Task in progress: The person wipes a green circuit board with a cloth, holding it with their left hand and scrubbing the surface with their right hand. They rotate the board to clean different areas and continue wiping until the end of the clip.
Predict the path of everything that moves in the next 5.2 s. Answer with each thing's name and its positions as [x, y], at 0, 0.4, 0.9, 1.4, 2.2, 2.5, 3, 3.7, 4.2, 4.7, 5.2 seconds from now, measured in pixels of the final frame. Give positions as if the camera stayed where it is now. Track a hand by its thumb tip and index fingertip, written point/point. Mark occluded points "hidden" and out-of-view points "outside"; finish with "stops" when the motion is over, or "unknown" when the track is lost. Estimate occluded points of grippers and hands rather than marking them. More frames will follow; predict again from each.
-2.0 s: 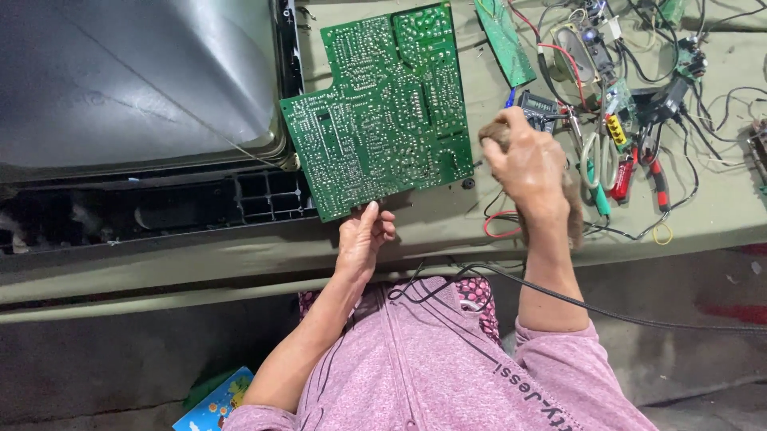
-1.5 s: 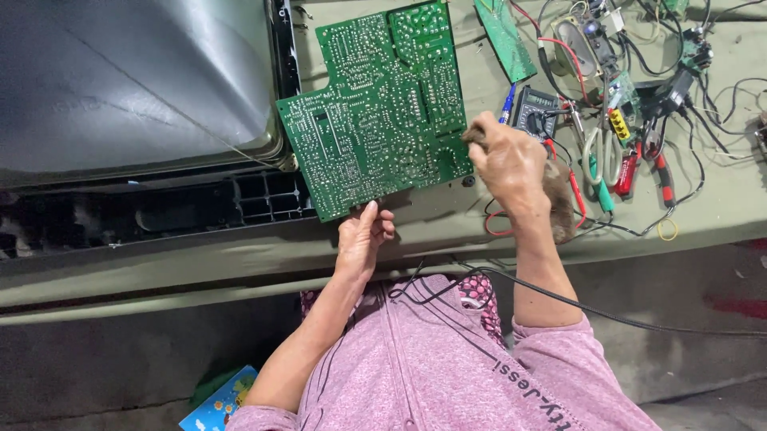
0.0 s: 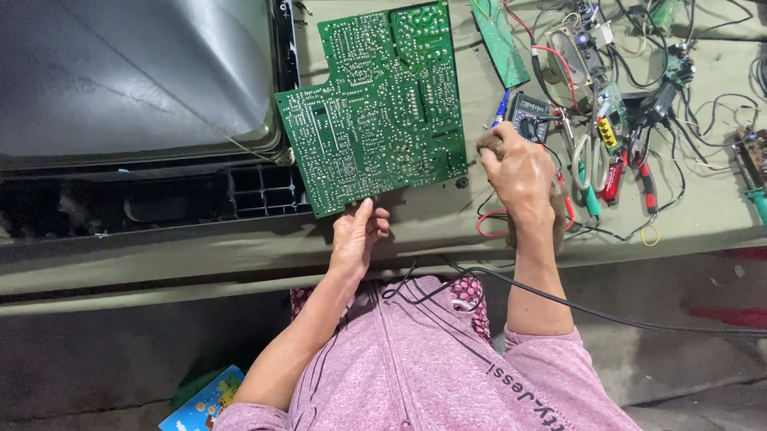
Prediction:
brown cloth: [488, 144] [483, 138] [471, 145] [490, 142] [488, 147] [468, 155] [483, 141] [483, 147] [476, 155] [483, 165] [462, 156]
right hand: [484, 154]/[491, 142] [475, 147]/[482, 137] [470, 152]/[476, 142] [483, 152]/[491, 143] [481, 157]/[491, 147] [469, 161]/[477, 151] [479, 150]/[486, 141] [478, 154]/[485, 145] [472, 164]/[481, 153] [479, 174]/[487, 163] [461, 165]/[469, 150]

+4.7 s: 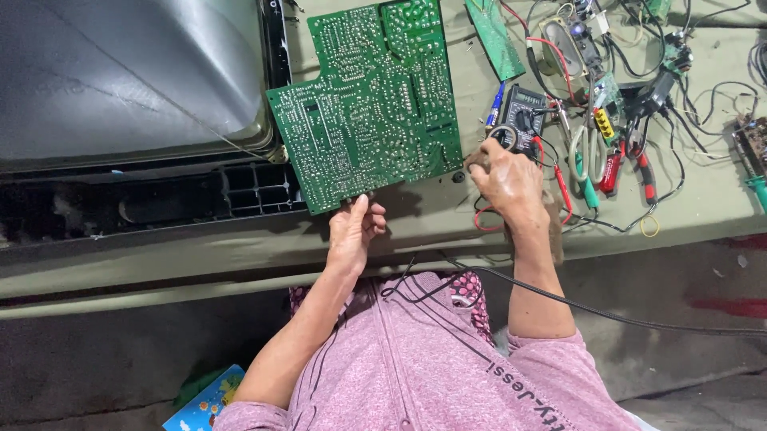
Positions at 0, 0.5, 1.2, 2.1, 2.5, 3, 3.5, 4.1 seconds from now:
brown cloth: [477, 159] [455, 150] [438, 164] [446, 166] [436, 132] [432, 130] [440, 129] [452, 133]
right hand: [472, 169]/[481, 157] [454, 159]/[461, 144] [437, 172]/[443, 160] [443, 174]/[448, 162] [435, 141]/[441, 123] [433, 136]/[437, 126] [439, 137]/[447, 126] [448, 141]/[457, 131]

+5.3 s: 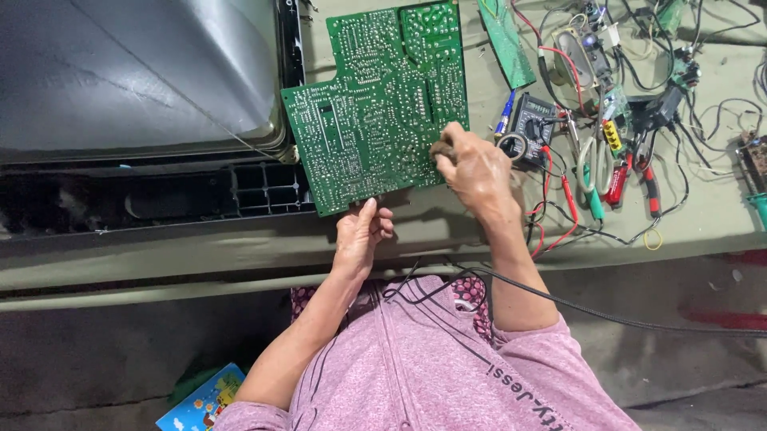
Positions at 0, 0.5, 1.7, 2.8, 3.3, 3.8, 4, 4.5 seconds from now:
brown cloth: [442, 150] [460, 143] [470, 126] [491, 124] [481, 140] [468, 150] [486, 151] [480, 149]
right hand: [441, 155]/[448, 146] [460, 150]/[466, 140] [467, 134]/[475, 126] [485, 130]/[494, 122] [476, 148]/[485, 140] [468, 154]/[476, 147] [482, 159]/[492, 149] [476, 154]/[484, 146]

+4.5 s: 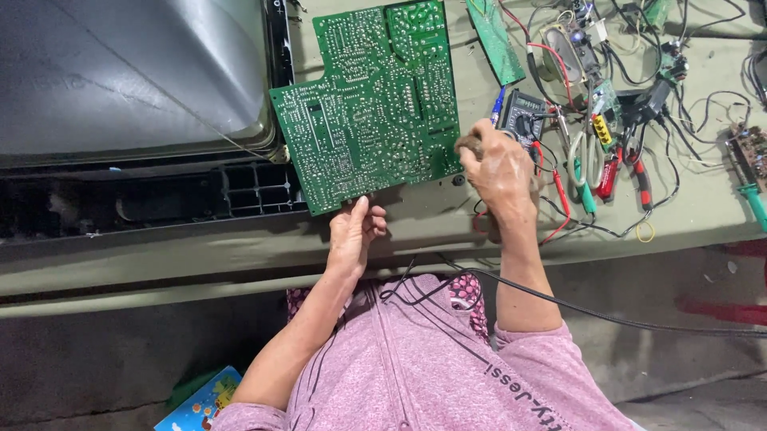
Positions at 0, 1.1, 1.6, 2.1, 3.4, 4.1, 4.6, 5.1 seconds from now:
brown cloth: [467, 145] [448, 154] [443, 159] [450, 157] [500, 168] [476, 142] [458, 139] [475, 139]
left hand: [364, 198]/[378, 210] [406, 186]/[412, 194] [404, 183]/[410, 191] [411, 185]/[411, 187] stops
right hand: [464, 150]/[472, 142] [446, 161]/[454, 151] [441, 170]/[451, 158] [448, 167]/[457, 152] [495, 172]/[495, 157] [472, 150]/[477, 139] [459, 147]/[463, 136] [474, 144]/[478, 135]

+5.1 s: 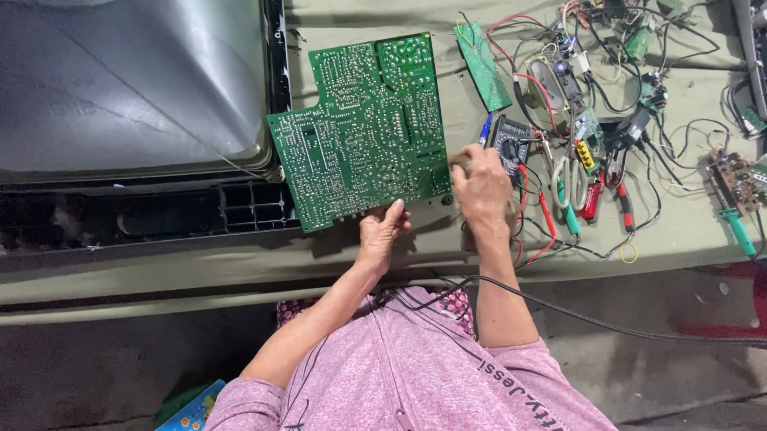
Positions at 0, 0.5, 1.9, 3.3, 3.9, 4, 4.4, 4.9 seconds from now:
brown cloth: [460, 162] [456, 166] [473, 173] [461, 147] [450, 142] [441, 143] [438, 145] [420, 135]
right hand: [459, 166]/[463, 158] [455, 171]/[457, 162] [469, 181]/[473, 169] [456, 153]/[462, 143] [449, 150]/[451, 139] [442, 151]/[444, 139] [440, 151]/[443, 139] [422, 144]/[423, 130]

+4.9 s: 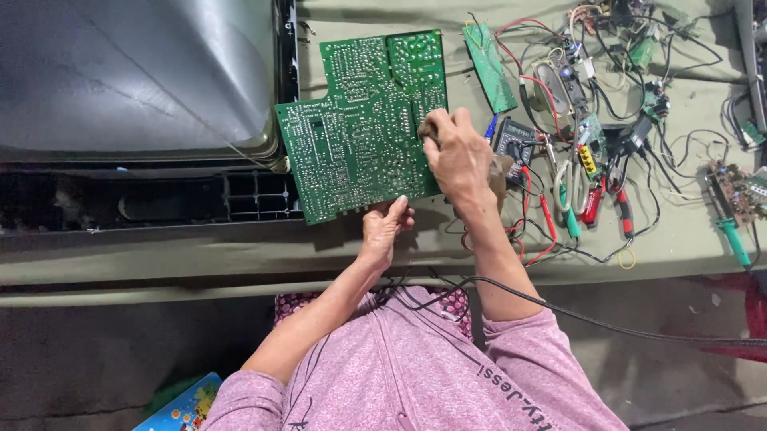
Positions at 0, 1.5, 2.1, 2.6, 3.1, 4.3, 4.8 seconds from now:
brown cloth: [428, 131] [476, 136] [440, 146] [441, 151] [459, 142] [424, 151] [422, 150]
right hand: [430, 139]/[432, 126] [471, 144]/[474, 131] [436, 154]/[441, 142] [443, 155]/[446, 146] [454, 152]/[459, 141] [423, 160]/[426, 145] [421, 161]/[423, 150]

